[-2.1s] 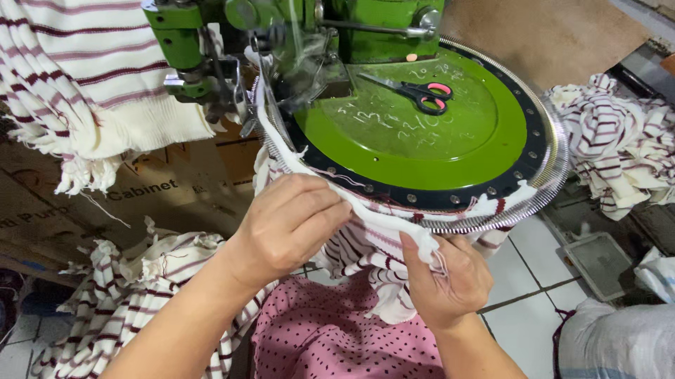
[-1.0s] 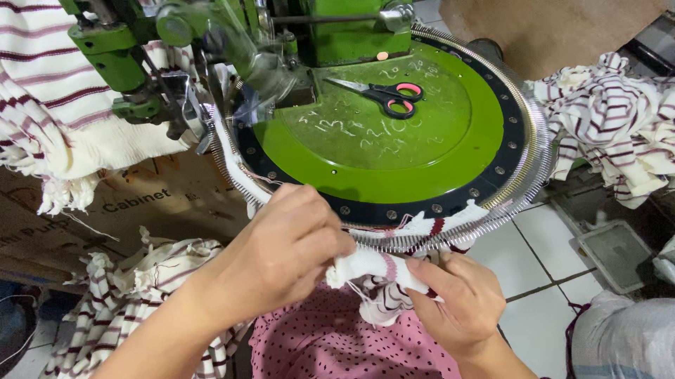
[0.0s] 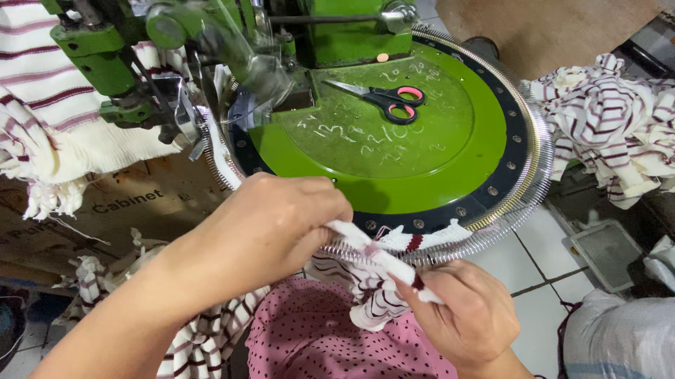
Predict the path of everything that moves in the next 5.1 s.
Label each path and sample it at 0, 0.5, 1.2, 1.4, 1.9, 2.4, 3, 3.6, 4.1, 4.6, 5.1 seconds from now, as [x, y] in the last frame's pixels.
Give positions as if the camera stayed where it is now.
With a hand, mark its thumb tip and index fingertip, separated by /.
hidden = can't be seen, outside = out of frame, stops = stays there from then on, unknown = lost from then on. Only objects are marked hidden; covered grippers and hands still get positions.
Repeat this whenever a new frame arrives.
white knit piece with maroon stripes: [373, 274] [374, 287] [374, 287] [372, 283] [367, 285] [360, 289] [350, 279] [295, 275] [273, 283] [264, 269] [263, 261]
round metal needle ring: [378, 142] [378, 142] [378, 142] [378, 142] [378, 142] [378, 142] [378, 142] [370, 148] [364, 159] [369, 154] [380, 140]
left hand: [325, 231]/[341, 217] [338, 276]/[349, 253] [344, 285]/[352, 265] [338, 277]/[348, 267] [359, 273]/[360, 258] [373, 280]/[359, 249] [373, 264]/[348, 234] [367, 165]/[336, 156] [243, 214]/[228, 191] [247, 220]/[243, 188] [247, 231]/[243, 209]
right hand: [398, 277]/[427, 272] [407, 292]/[413, 274] [408, 281]/[407, 274] [405, 281]/[412, 276] [395, 277]/[414, 272] [400, 266]/[419, 266] [392, 272]/[414, 273] [364, 260]/[353, 247] [308, 270]/[302, 220] [295, 253]/[296, 202] [411, 109]/[416, 101]

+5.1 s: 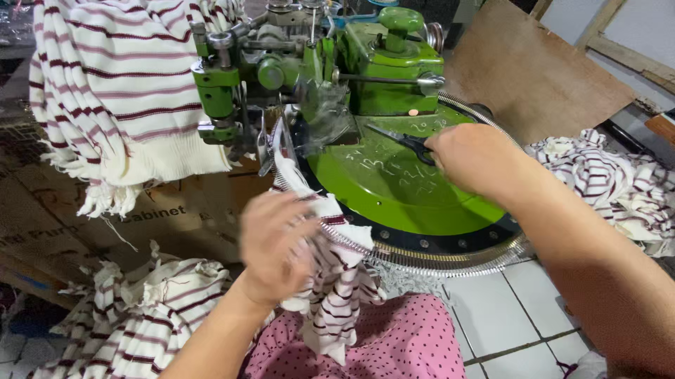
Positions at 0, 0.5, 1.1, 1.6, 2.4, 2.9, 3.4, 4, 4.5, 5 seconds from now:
black and pink scissors: [413, 143] [430, 185] [350, 272] [412, 325] [412, 336] [498, 347] [424, 371] [416, 376] [485, 378] [449, 147]
white knit piece with maroon stripes: hidden hidden [352, 328] [364, 330] [366, 331] [412, 357] [378, 362] [391, 371] [364, 368] outside
left hand: [305, 240]/[307, 220] [262, 161]/[254, 145] [326, 341]/[322, 349] [357, 261]/[360, 292] [352, 274]/[360, 312] [390, 375]/[377, 371] [363, 294]/[398, 329] outside/[395, 348] outside/[347, 358] outside/[67, 363]
right hand: [433, 159]/[437, 153] [451, 210]/[438, 182] [351, 287]/[343, 263] [409, 367]/[415, 320] [378, 369]/[387, 325] [445, 329]/[487, 316] outside outside/[399, 372] outside/[451, 343] [464, 168]/[467, 137]

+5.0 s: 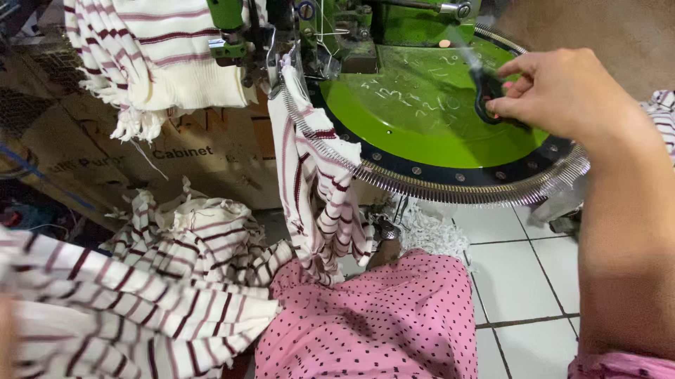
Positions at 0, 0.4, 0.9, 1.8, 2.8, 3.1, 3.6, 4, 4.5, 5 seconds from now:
black and pink scissors: [481, 82] [472, 97] stops
white knit piece with maroon stripes: [319, 195] [319, 195] [334, 210] [302, 189] [249, 188] [248, 206] [333, 221] [323, 220] [378, 251] [350, 243]
white knit piece with maroon stripes: [121, 311] [152, 310] [136, 323] stops
left hand: [134, 297]/[102, 271] [192, 297]/[179, 289] [386, 255]/[391, 259] [325, 317]/[342, 289] [300, 241]/[314, 237] [193, 178]/[197, 174] [298, 91]/[302, 95] [313, 201]/[311, 193] [361, 294]/[334, 276] [406, 268]/[398, 255]
right hand: [494, 108]/[505, 71] [509, 304]/[525, 267] [443, 259]/[450, 232] [382, 331]/[372, 302] [334, 277]/[327, 258] [416, 270]/[410, 260] [421, 311]/[411, 294] [409, 276]/[407, 259] [502, 261]/[498, 250] [435, 262]/[435, 264]

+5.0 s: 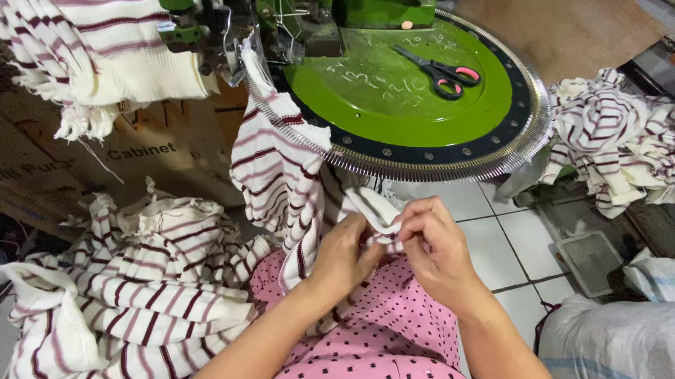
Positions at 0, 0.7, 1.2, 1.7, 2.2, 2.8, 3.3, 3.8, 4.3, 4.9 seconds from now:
white knit piece with maroon stripes: [316, 216] [348, 233] [345, 229] [335, 221] [337, 227] [336, 225] [333, 224] [351, 227] [331, 233] [345, 213]
left hand: [380, 244]/[371, 232] [354, 236]/[360, 219] [340, 250]/[328, 264] [337, 254]/[335, 252] [320, 241]/[320, 252] [321, 235]/[321, 243] [321, 230]/[322, 228] [346, 218]/[347, 212] [349, 201]/[351, 215] [349, 184]/[357, 184]
right hand: [406, 236]/[405, 237] [387, 236]/[390, 235] [391, 248]/[395, 246] [389, 253]/[390, 249] [407, 239]/[403, 230] [407, 243]/[403, 239] [403, 251]/[408, 247] [415, 232]/[400, 216] [370, 201]/[378, 195] [371, 183]/[380, 173]

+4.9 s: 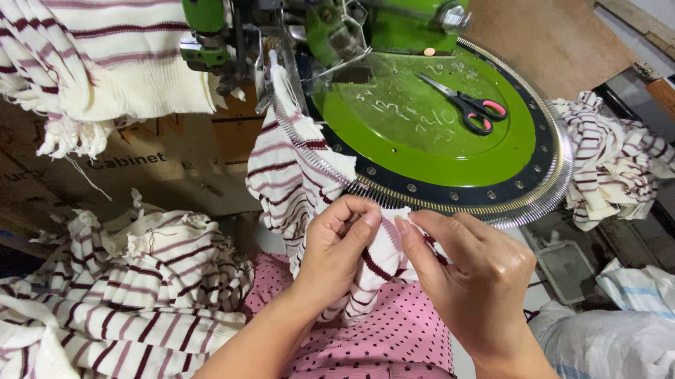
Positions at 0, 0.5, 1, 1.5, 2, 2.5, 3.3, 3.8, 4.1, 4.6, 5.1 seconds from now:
white knit piece with maroon stripes: [374, 253] [376, 243] [378, 234] [390, 250] [400, 263] [397, 261] [384, 248] [399, 248] [405, 249] [410, 252] [412, 249]
left hand: [374, 218]/[380, 218] [367, 205]/[372, 208] [372, 198]/[350, 195] [391, 229]/[390, 212] [398, 232]/[406, 215] [427, 234]/[421, 218] [421, 220]/[412, 202] [446, 236]/[457, 206] [451, 225]/[467, 213] [462, 225]/[467, 208] [471, 212]/[481, 201]
right hand: [408, 226]/[420, 217] [405, 219]/[416, 211] [404, 221]/[428, 207] [436, 251]/[462, 254] [467, 265]/[459, 254] [454, 240]/[471, 235] [472, 240]/[475, 244] [474, 251]/[485, 239] [470, 238]/[491, 221] [481, 230]/[499, 218] [493, 223]/[510, 215]

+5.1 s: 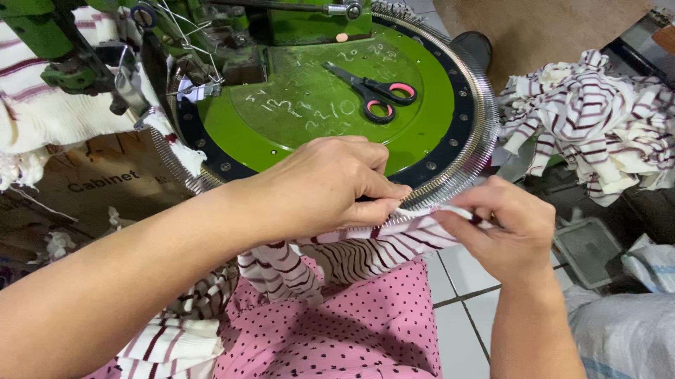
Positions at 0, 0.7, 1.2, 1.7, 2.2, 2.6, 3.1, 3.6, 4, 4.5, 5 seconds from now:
white knit piece with maroon stripes: [343, 253] [346, 242] [359, 244] [365, 240] [382, 233] [390, 235] [399, 230] [398, 232] [390, 233] [406, 228] [411, 224]
left hand: [388, 210]/[405, 196] [396, 224]/[421, 191] [401, 216]/[430, 177] [406, 204]/[441, 160] [430, 189]/[466, 145] [455, 192]/[472, 135] [465, 180]/[470, 133] [441, 178]/[476, 133] [458, 173]/[492, 130] [445, 177]/[485, 130] [459, 174]/[480, 131]
right hand: [444, 216]/[459, 205] [433, 234]/[432, 226] [430, 216]/[443, 201] [452, 200]/[469, 185] [470, 189]/[478, 178] [482, 199]/[486, 185] [476, 189]/[482, 173] [475, 184]/[481, 170] [452, 199]/[447, 190] [473, 181]/[476, 168] [474, 181]/[478, 170]

